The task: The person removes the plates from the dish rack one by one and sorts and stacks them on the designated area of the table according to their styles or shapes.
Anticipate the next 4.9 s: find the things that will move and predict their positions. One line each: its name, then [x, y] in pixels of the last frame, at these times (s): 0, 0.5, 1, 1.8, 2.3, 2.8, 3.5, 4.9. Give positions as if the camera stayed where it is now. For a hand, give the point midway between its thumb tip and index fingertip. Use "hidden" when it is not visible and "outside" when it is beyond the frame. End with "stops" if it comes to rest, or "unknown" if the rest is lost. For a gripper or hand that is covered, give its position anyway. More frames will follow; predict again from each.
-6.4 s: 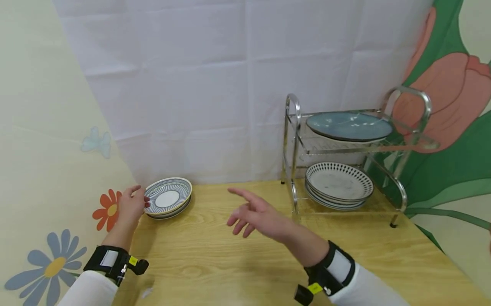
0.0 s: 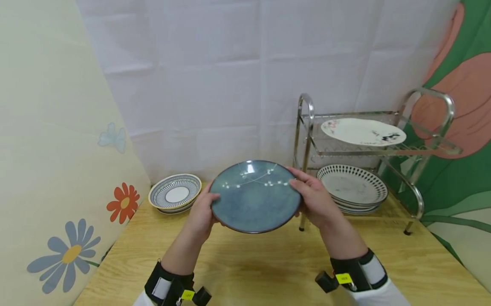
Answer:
blue-green glazed plate with white blossoms: [255, 196] [254, 195] [245, 186] [191, 166] [171, 180] [170, 189] stops
left hand: [231, 187] [230, 187] [221, 185] [172, 172] [156, 189] [155, 198] stops
right hand: [297, 174] [296, 175] [290, 177] [252, 209] [239, 229] [237, 233] [234, 237] [233, 241]

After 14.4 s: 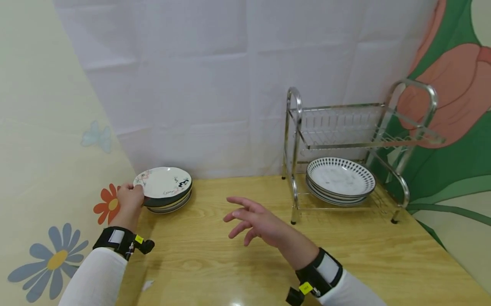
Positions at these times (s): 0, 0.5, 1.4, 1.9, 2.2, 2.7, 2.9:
left hand: [148, 187] [149, 190] [151, 197] [150, 198] [150, 197] [152, 180] [164, 177]
right hand: [239, 206] [240, 206] [239, 209] [240, 209] [241, 207] [270, 186] [291, 176]

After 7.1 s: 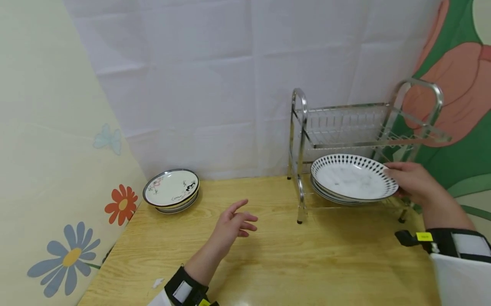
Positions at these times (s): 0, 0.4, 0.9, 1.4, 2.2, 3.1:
white plate with black diamond-patterned rim: [354, 178] [337, 193] [270, 190] [245, 186] [241, 187] [201, 166]
left hand: [259, 206] [254, 202] [233, 186] [224, 185] [221, 190] [183, 174]
right hand: [396, 167] [367, 175] [308, 171] [285, 172] [283, 172] [261, 187]

